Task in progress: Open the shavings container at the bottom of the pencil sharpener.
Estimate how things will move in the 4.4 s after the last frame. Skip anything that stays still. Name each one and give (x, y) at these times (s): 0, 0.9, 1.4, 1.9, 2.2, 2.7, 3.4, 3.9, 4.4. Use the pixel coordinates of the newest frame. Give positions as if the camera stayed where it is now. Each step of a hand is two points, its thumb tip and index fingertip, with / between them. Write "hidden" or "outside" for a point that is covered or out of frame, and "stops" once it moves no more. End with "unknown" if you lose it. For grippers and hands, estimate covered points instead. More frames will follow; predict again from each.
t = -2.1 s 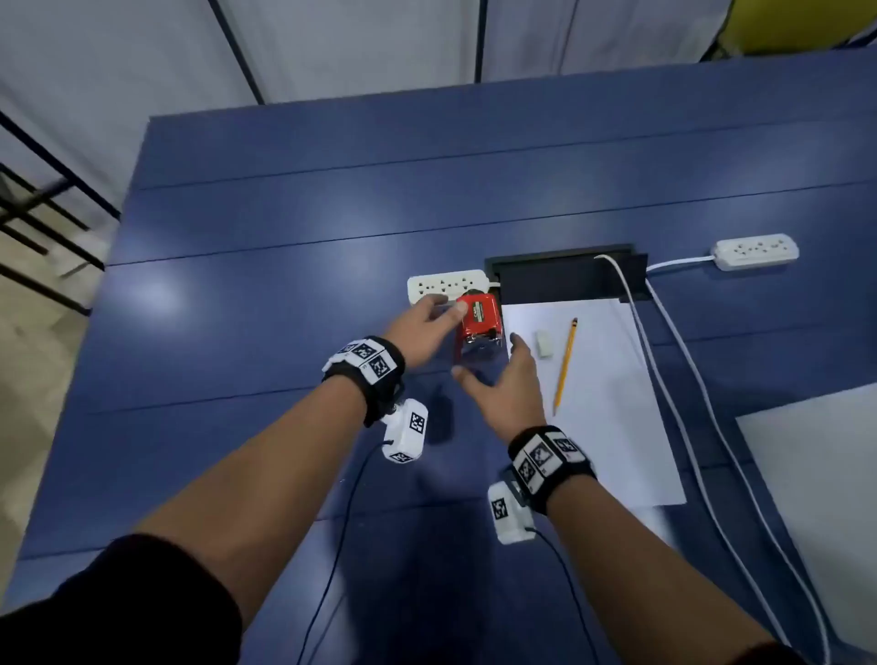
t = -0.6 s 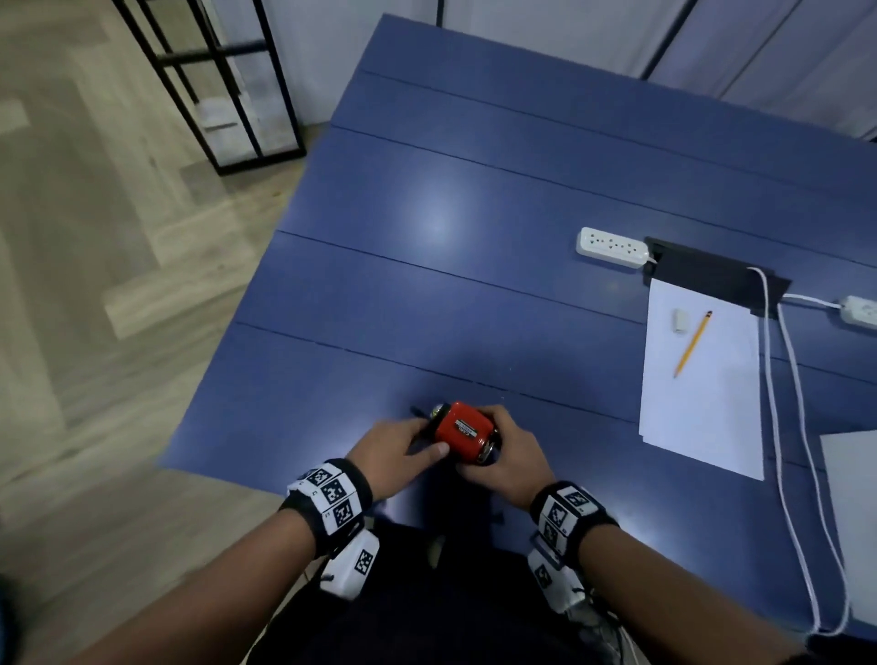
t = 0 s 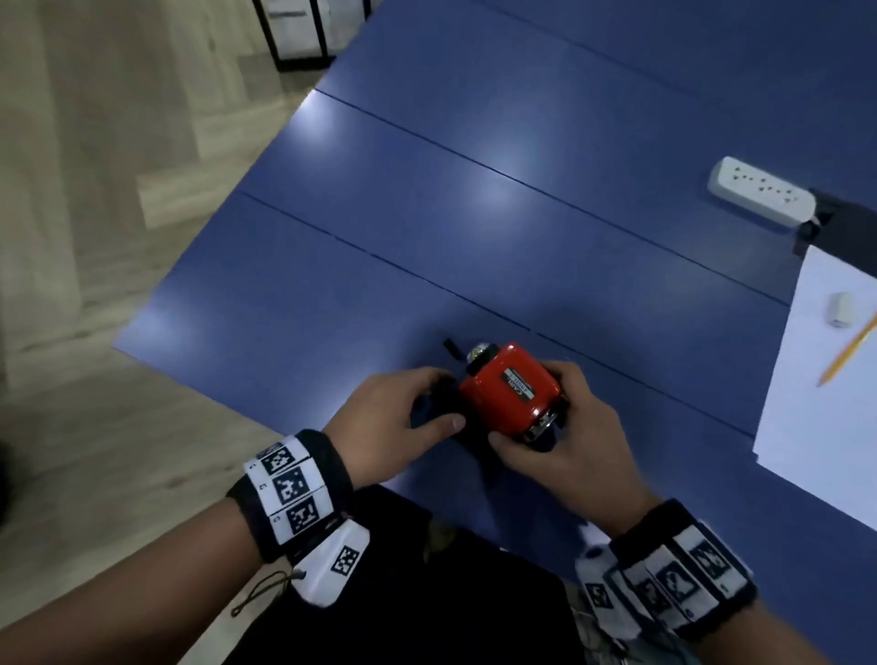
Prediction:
left hand: (462, 416)/(457, 379) (479, 432)/(474, 390) (481, 431)/(469, 392) (454, 431)/(445, 382) (478, 467)/(537, 344) (479, 441)/(537, 362) (478, 440)/(538, 364) stops
right hand: (495, 442)/(524, 377) (487, 466)/(519, 372) (494, 464)/(517, 387) (503, 470)/(547, 390) (503, 458)/(563, 388) (498, 451)/(536, 401) (491, 461)/(544, 396) (504, 460)/(551, 411) (494, 457)/(528, 415)

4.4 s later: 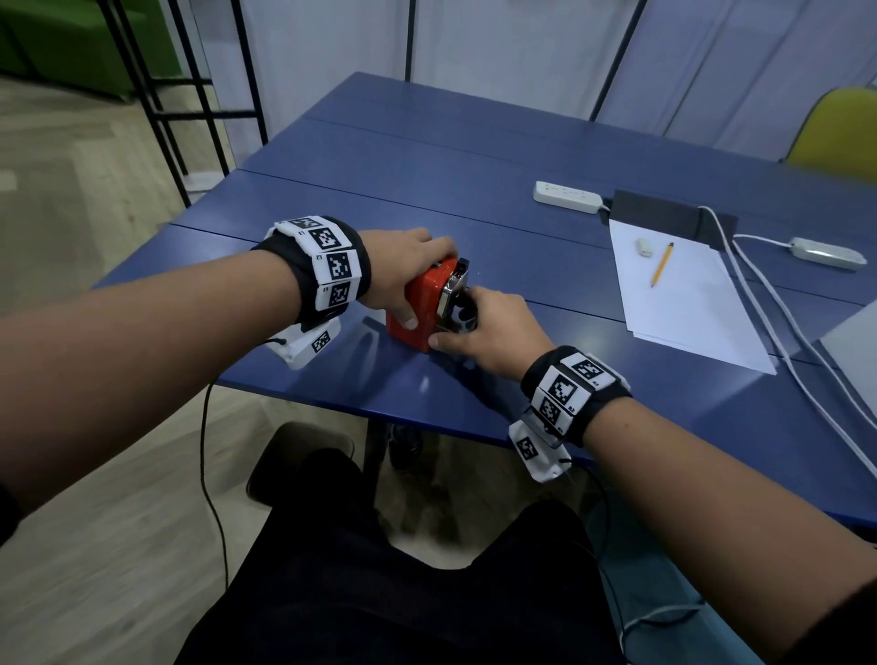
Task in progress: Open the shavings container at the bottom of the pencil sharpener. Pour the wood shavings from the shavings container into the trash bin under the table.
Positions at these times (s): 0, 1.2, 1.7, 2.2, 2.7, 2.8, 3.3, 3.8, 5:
clear plastic shavings container: (458, 322) (489, 362) (493, 363) (490, 363) (461, 383) (441, 387) (351, 414) (260, 465) (296, 456)
left hand: (407, 329)/(445, 261) (395, 319)/(454, 244) (455, 439)/(453, 331) (484, 394)/(468, 330) (457, 416)/(450, 349) (438, 424)/(431, 354) (345, 455)/(335, 372) (244, 513)/(247, 424) (236, 461)/(245, 443)
right hand: (428, 341)/(449, 312) (478, 390)/(509, 329) (492, 396)/(527, 332) (490, 392)/(517, 337) (466, 417)/(487, 353) (448, 425)/(470, 358) (381, 386)/(377, 403) (294, 435)/(284, 455) (309, 456)/(308, 455)

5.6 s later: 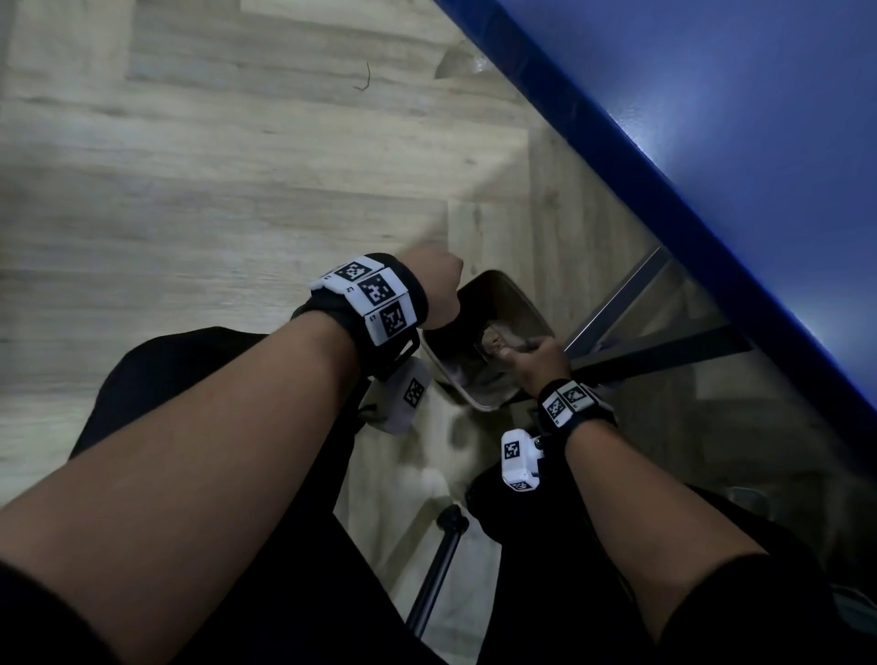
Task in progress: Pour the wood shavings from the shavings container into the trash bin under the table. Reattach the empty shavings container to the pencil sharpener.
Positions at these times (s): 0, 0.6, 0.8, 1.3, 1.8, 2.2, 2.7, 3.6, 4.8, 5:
clear plastic shavings container: (503, 341) (492, 340) (490, 344) (489, 341) (493, 331) (482, 334) (482, 336) (496, 340) (805, 604) outside
left hand: (440, 291)/(443, 272) (450, 300)/(447, 284) (451, 298)/(450, 283) (457, 299)/(450, 286) (458, 297)/(454, 286) (460, 296)/(458, 282) (465, 298)/(458, 281) (468, 287)/(458, 253) outside/(861, 569) outside
right hand: (499, 347)/(524, 347) (495, 354)/(520, 343) (495, 357)/(520, 343) (492, 363)/(515, 341) (502, 348)/(514, 335) (498, 353)/(503, 332) (498, 356)/(505, 334) (510, 334)/(522, 333) outside/(852, 599) outside

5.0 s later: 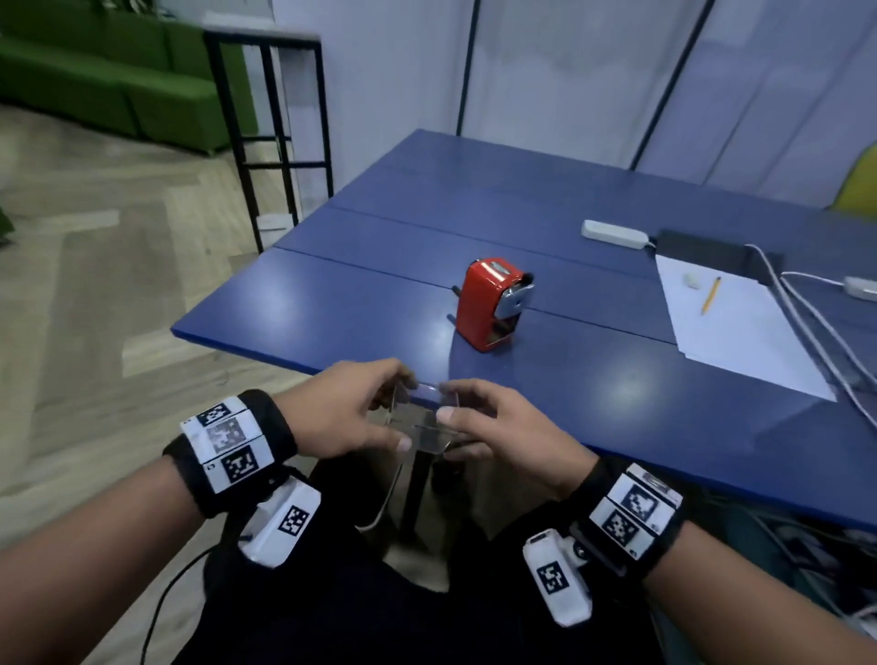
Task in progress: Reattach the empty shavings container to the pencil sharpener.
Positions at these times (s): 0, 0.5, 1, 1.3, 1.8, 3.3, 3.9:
clear plastic shavings container: (423, 417) (542, 363) (532, 339) (525, 341) (519, 333) (512, 333) (507, 333)
left hand: (411, 445)/(415, 387) (490, 347)/(513, 265) (471, 323)/(518, 283) (471, 324)/(508, 286) (478, 327)/(509, 285) (476, 323)/(502, 272) (475, 321)/(503, 272)
right hand: (437, 411)/(436, 392) (550, 395)/(567, 354) (526, 353)/(562, 339) (515, 360)/(553, 345) (514, 350)/(539, 329) (509, 343)/(529, 316) (521, 334)/(531, 313)

